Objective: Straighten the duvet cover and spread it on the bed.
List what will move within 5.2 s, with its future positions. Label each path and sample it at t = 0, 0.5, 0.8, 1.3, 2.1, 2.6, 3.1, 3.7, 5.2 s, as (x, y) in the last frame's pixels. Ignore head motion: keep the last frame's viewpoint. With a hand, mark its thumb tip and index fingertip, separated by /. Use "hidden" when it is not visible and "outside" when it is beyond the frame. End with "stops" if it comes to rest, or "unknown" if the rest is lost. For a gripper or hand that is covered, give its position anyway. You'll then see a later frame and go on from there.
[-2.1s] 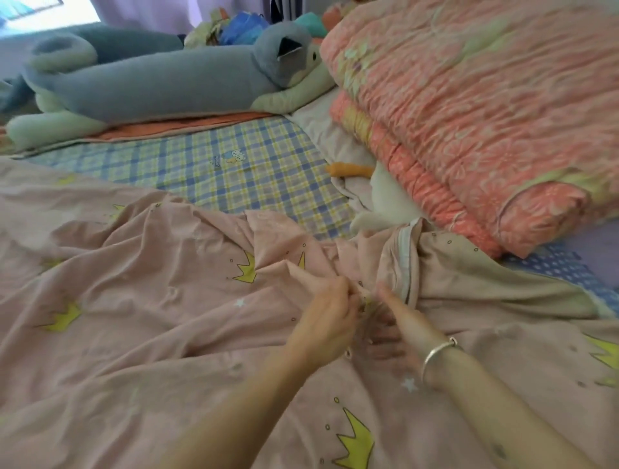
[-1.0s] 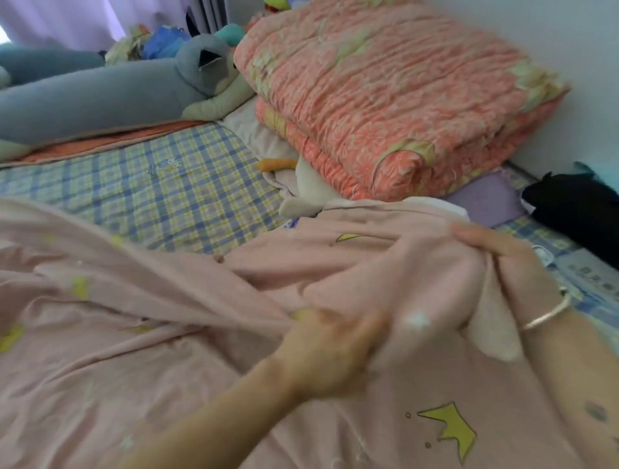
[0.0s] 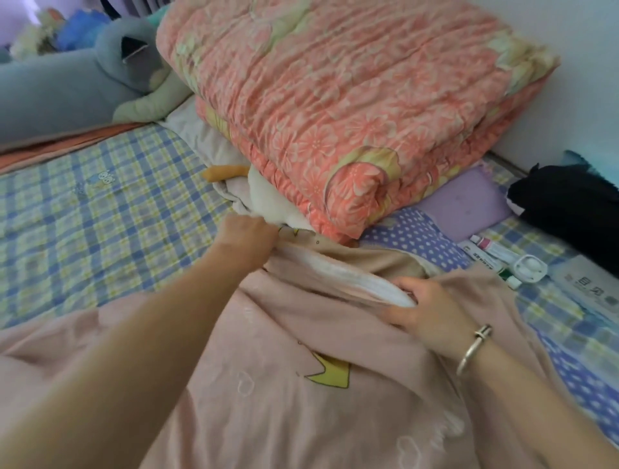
pink duvet cover with yellow crowns: (261, 387) (265, 389) (297, 407) (212, 446) outside outside outside outside outside
left hand: (262, 233)/(268, 232) (298, 169)/(309, 148) (353, 263)/(354, 256) (359, 402)/(362, 364) outside/(9, 453) outside outside outside outside
right hand: (371, 309)/(375, 304) (395, 303)/(414, 285) (426, 364)/(424, 370) (409, 385)/(410, 356) outside outside outside outside outside

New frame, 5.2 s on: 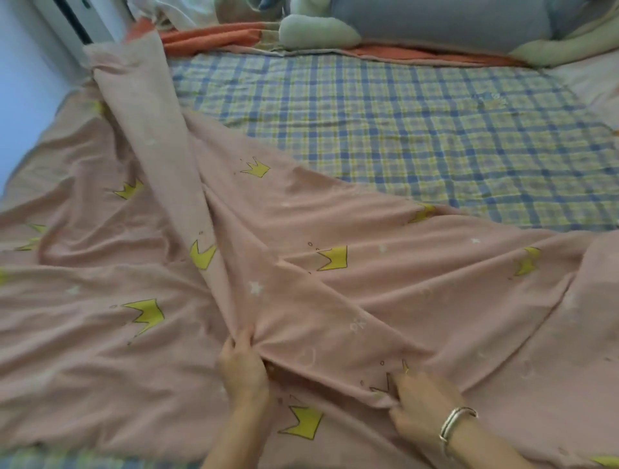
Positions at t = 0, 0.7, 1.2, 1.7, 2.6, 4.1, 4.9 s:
pink duvet cover with yellow crowns: (348, 314) (288, 293) (302, 295) (292, 310) (245, 270) (141, 249) (247, 294)
left hand: (251, 323)/(259, 324) (240, 337)/(240, 346) (252, 318)/(244, 336) (221, 349)/(233, 376) (158, 274)/(152, 286) outside unknown
right hand: (384, 381)/(381, 363) (279, 307)/(286, 305) (296, 359)/(304, 334) (298, 411)/(296, 407) (194, 292)/(203, 277) (66, 271)/(76, 268) unknown

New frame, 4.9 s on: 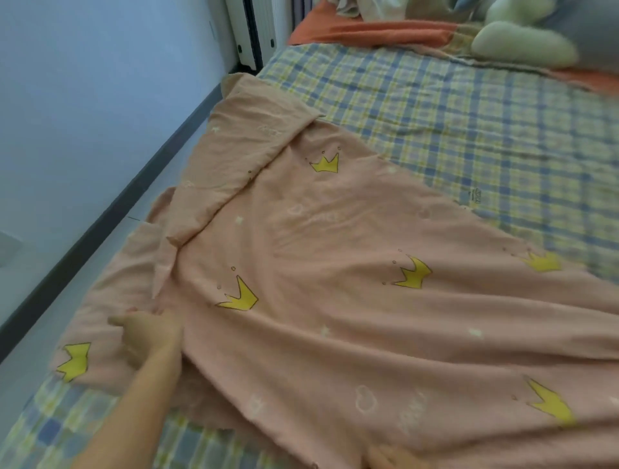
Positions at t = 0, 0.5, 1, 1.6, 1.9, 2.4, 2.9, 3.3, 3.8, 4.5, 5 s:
pink duvet cover with yellow crowns: (439, 337) (520, 400) outside outside outside outside outside outside outside hidden outside

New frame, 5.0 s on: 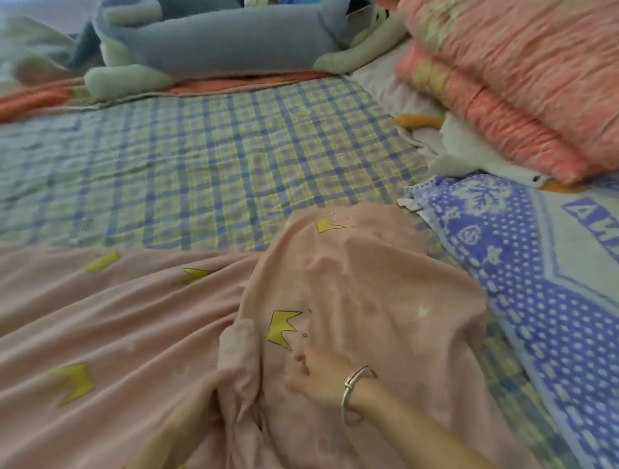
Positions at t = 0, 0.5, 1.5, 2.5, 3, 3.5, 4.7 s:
pink duvet cover with yellow crowns: (352, 325) (236, 306) (252, 330) (257, 365) (91, 399) outside outside

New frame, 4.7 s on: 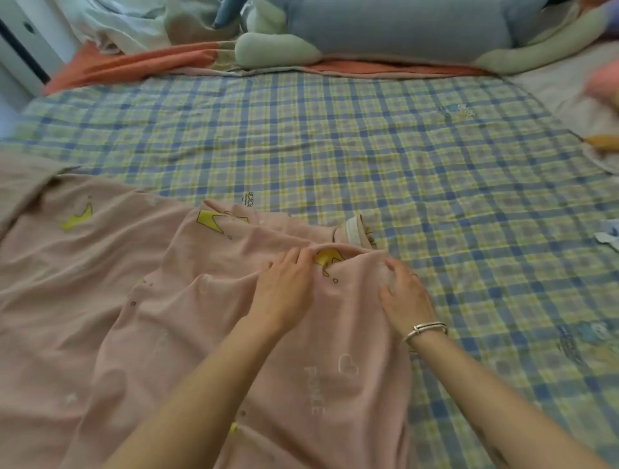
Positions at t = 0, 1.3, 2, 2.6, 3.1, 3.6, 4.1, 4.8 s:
pink duvet cover with yellow crowns: (198, 329) (221, 321) (171, 382) (136, 401) (132, 405) (147, 409) (155, 422) (140, 419)
left hand: (309, 262)/(316, 246) (389, 381)/(383, 340) outside/(261, 462) outside outside outside outside (351, 419)/(311, 372)
right hand: (385, 275)/(387, 249) (416, 256)/(414, 261) (383, 421)/(413, 413) outside outside outside outside (362, 398)/(348, 408)

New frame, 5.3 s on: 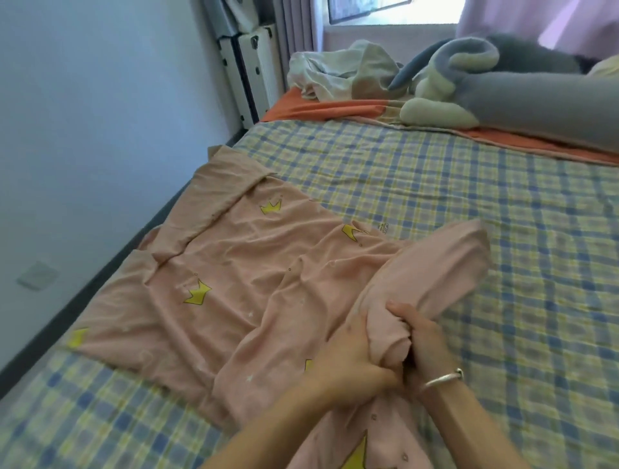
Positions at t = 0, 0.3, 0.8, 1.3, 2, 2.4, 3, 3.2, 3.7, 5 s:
pink duvet cover with yellow crowns: (276, 314) (212, 258) (190, 261) (202, 271) (503, 404) (483, 436) (460, 384) (448, 372) (463, 361) (435, 308)
left hand: (401, 380)/(387, 311) (232, 278)/(259, 244) (177, 256)/(183, 238) (249, 310)/(234, 261) outside (432, 417)/(425, 379) (380, 339)/(378, 328) (387, 328)/(386, 322) (443, 289)/(457, 288) (325, 262)/(328, 263)
right hand: (377, 304)/(369, 313) (244, 231)/(261, 235) (269, 281)/(292, 299) (257, 269)/(272, 279) outside outside/(529, 436) (397, 339)/(412, 327) (411, 331)/(417, 329) (481, 337)/(471, 335) (457, 268)/(470, 271)

